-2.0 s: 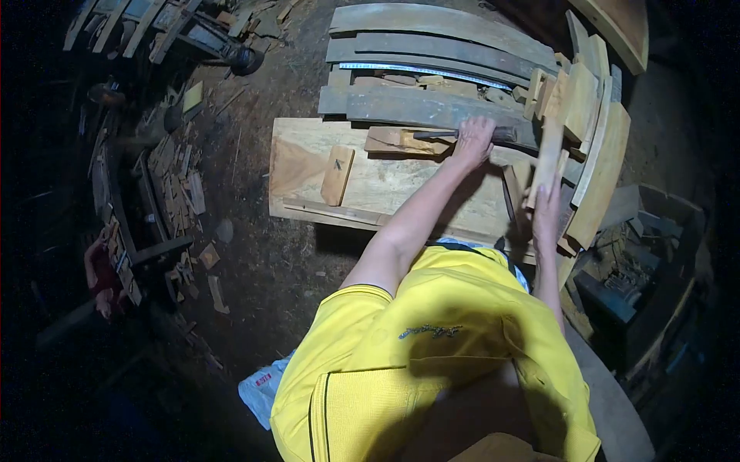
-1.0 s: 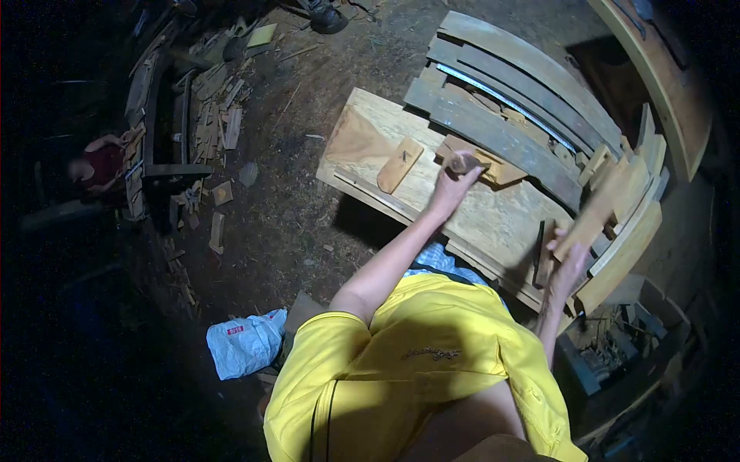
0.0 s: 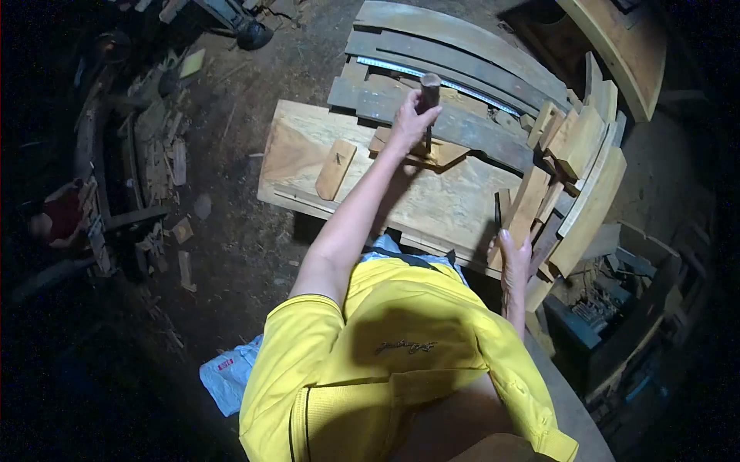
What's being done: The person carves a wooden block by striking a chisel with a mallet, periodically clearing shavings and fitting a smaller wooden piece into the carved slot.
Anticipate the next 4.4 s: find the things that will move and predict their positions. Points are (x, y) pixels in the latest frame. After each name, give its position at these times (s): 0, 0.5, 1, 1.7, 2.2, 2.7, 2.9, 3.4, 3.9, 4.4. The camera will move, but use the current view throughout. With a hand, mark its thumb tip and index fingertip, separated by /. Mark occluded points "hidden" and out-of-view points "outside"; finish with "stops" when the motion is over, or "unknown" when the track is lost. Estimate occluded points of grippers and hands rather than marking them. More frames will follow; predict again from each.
chisel with dark wooden handle: (429, 102) (475, 171) (475, 167) (481, 165) (480, 164) (473, 163) (472, 162) (478, 170) (484, 177) (483, 184)
flat wooden stick used as a mallet: (521, 215) (557, 229) (531, 218) (557, 235) (569, 246) (516, 209) (538, 219) (525, 232) (526, 234) (538, 239)
left hand: (441, 110)/(427, 97) (491, 187)/(498, 178) (493, 180)/(499, 171) (501, 181)/(508, 171) (500, 176)/(506, 168) (491, 177)/(499, 168) (491, 178)/(498, 169) (495, 183)/(502, 171) (504, 188)/(509, 176) (501, 200)/(507, 190)
right hand: (501, 233)/(508, 223) (540, 237)/(551, 230) (506, 224)/(516, 221) (539, 240)/(554, 235) (544, 240)/(556, 238) (499, 222)/(521, 210) (517, 231)/(530, 220) (511, 241)/(517, 235) (511, 242)/(522, 233) (521, 245)/(535, 236)

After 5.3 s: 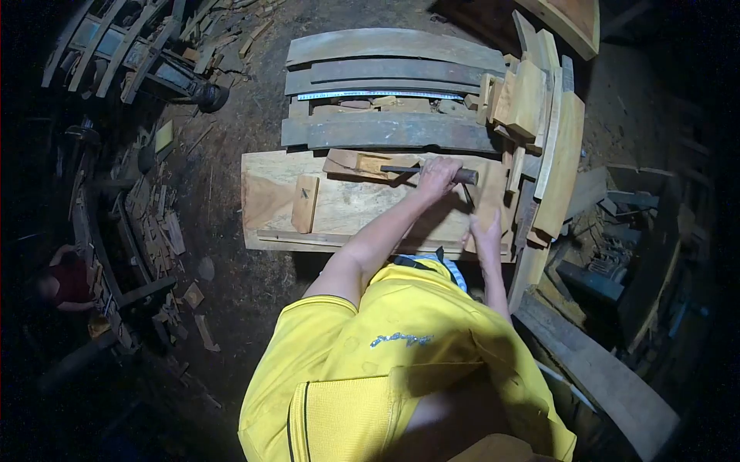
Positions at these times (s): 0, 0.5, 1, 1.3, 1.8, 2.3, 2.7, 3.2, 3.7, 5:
chisel with dark wooden handle: (430, 172) (429, 174) (447, 171) (445, 177) (441, 176) (436, 178) (388, 154) (330, 183) (325, 193) (442, 175)
flat wooden stick used as a mallet: (487, 202) (498, 214) (502, 215) (504, 220) (530, 226) (486, 206) (529, 228) (353, 170) (266, 198) (490, 205)
left hand: (456, 180)/(458, 169) (453, 184)/(456, 172) (468, 176)/(468, 164) (468, 185)/(469, 174) (462, 185)/(465, 173) (460, 185)/(464, 172) (405, 159)/(395, 151) (317, 177)/(319, 177) (325, 188)/(323, 179) (467, 188)/(472, 173)
right hand: (475, 217)/(492, 200) (482, 227)/(495, 212) (485, 229)/(496, 217) (488, 230)/(499, 218) (506, 227)/(517, 221) (477, 218)/(496, 203) (515, 235)/(528, 225) (382, 196)/(363, 157) (268, 197)/(263, 191) (493, 221)/(512, 210)

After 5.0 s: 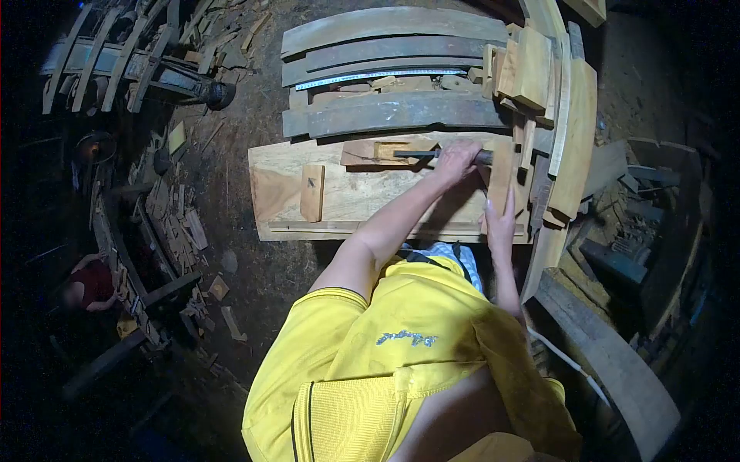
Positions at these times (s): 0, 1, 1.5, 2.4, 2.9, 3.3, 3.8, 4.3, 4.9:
chisel with dark wooden handle: (446, 155) (324, 157) (330, 181) (340, 144) (354, 159) (354, 155) (356, 155) (374, 140) (448, 137)
flat wooden stick used as a mallet: (499, 185) (376, 138) (253, 192) (484, 210) (447, 202) (456, 166) (553, 96) (497, 171) (534, 202)
left hand: (474, 167)/(478, 151) (317, 144)/(316, 146) (313, 159)/(313, 155) (348, 136)/(342, 135) (373, 153)/(359, 148) (374, 150)/(359, 145) (376, 151)/(359, 145) (390, 138)/(372, 128) (469, 137)/(458, 123)
right hand: (503, 202)/(523, 189) (399, 153)/(386, 117) (256, 187)/(262, 180) (487, 225)/(490, 212) (451, 215)/(456, 200) (464, 182)/(465, 168) (536, 127)/(527, 74) (482, 186)/(487, 162) (523, 215)/(521, 212)

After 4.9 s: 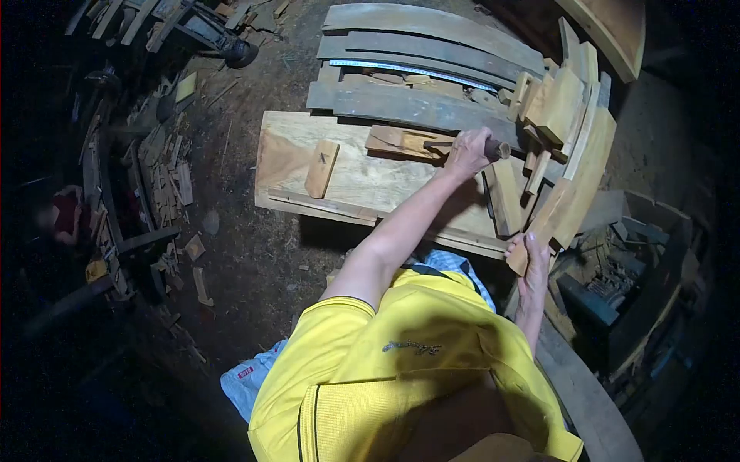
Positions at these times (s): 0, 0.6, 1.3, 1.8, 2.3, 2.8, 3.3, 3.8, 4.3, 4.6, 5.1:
chisel with dark wooden handle: (474, 147) (481, 159) (478, 154) (466, 153) (466, 152) (464, 152) (461, 145) (356, 148) (363, 152) (362, 155) (374, 144)
flat wooden stick used as a mallet: (542, 224) (578, 222) (584, 210) (519, 192) (562, 208) (522, 188) (547, 191) (458, 142) (344, 182) (314, 194) (476, 173)
left hand: (493, 152)/(487, 136) (503, 171)/(507, 160) (502, 166)/(505, 152) (493, 167)/(496, 155) (492, 167)/(497, 156) (491, 163)/(495, 155) (479, 152)/(482, 143) (340, 141)/(338, 140) (337, 160)/(332, 155) (343, 159)/(342, 153) (374, 137)/(369, 135)
right hand: (531, 233)/(528, 230) (542, 221)/(545, 219) (563, 206)/(558, 206) (515, 203)/(519, 199) (551, 212)/(552, 212) (515, 201)/(514, 201) (536, 197)/(534, 196) (459, 176)/(460, 142) (334, 223)/(327, 210) (345, 214)/(338, 206) (483, 203)/(493, 171)

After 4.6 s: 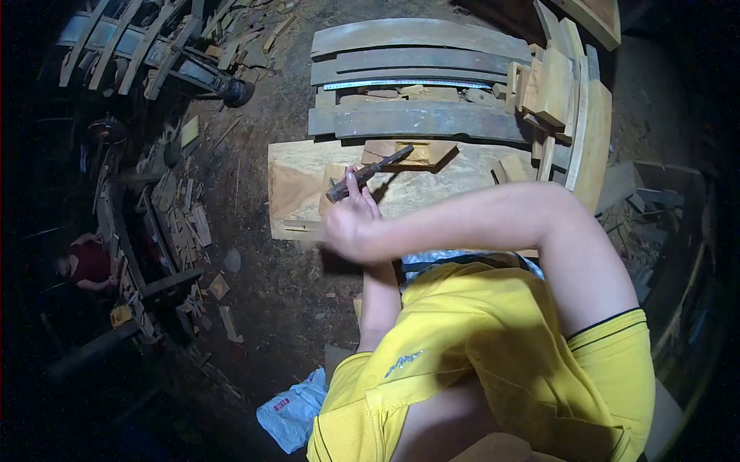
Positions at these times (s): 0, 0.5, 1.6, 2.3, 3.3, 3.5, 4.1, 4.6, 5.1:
chisel with dark wooden handle: (369, 172) (378, 159) (471, 143) (446, 130) (457, 148) (490, 162) (495, 164) (493, 159) (484, 161)
flat wooden stick used as a mallet: (326, 217) (483, 170) (526, 165) (566, 182) (550, 182) (558, 188) (549, 194) (579, 201) (539, 190)
left hand: (350, 179)/(349, 174) (377, 153)/(372, 151) (494, 148)/(495, 136) (453, 134)/(445, 120) (470, 150)/(460, 138) (504, 169)/(507, 152) (517, 174)/(522, 161) (516, 169)/(520, 156) (511, 169)/(515, 156)
right hand: (360, 233)/(352, 226) (495, 199)/(499, 165) (531, 184)/(540, 171) (557, 189)/(571, 179) (545, 196)/(554, 179) (552, 201)/(562, 185) (546, 213)/(554, 195) (565, 197)/(571, 189) (535, 206)/(547, 187)

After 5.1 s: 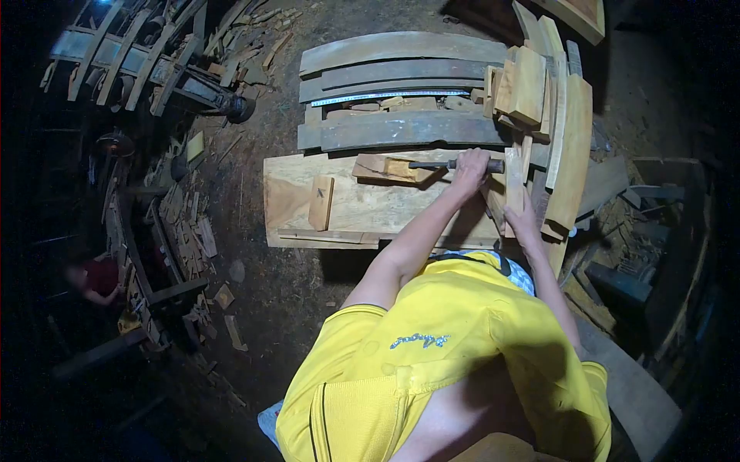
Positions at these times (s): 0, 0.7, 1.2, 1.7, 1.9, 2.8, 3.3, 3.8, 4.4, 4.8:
chisel with dark wooden handle: (457, 165) (358, 185) (349, 196) (361, 184) (360, 179) (461, 159) (438, 147) (400, 164) (356, 184) (397, 155)
flat wooden stick used as a mallet: (513, 189) (378, 170) (301, 217) (277, 189) (386, 109) (519, 179) (524, 160) (258, 230) (312, 196) (479, 106)
left hand: (485, 170)/(487, 157) (345, 180)/(343, 176) (347, 188)/(342, 184) (349, 187)/(345, 181) (362, 177)/(355, 169) (484, 164)/(483, 149) (447, 151)/(443, 139) (356, 174)/(348, 167) (360, 173)/(364, 172) (414, 152)/(410, 145)
right hand: (510, 205)/(523, 186) (408, 200)/(390, 178) (292, 213)/(287, 201) (310, 168)/(288, 161) (416, 134)/(407, 102) (524, 199)/(533, 186) (518, 191)/(526, 174) (303, 210)/(285, 207) (326, 174)/(314, 178) (489, 139)/(496, 113)

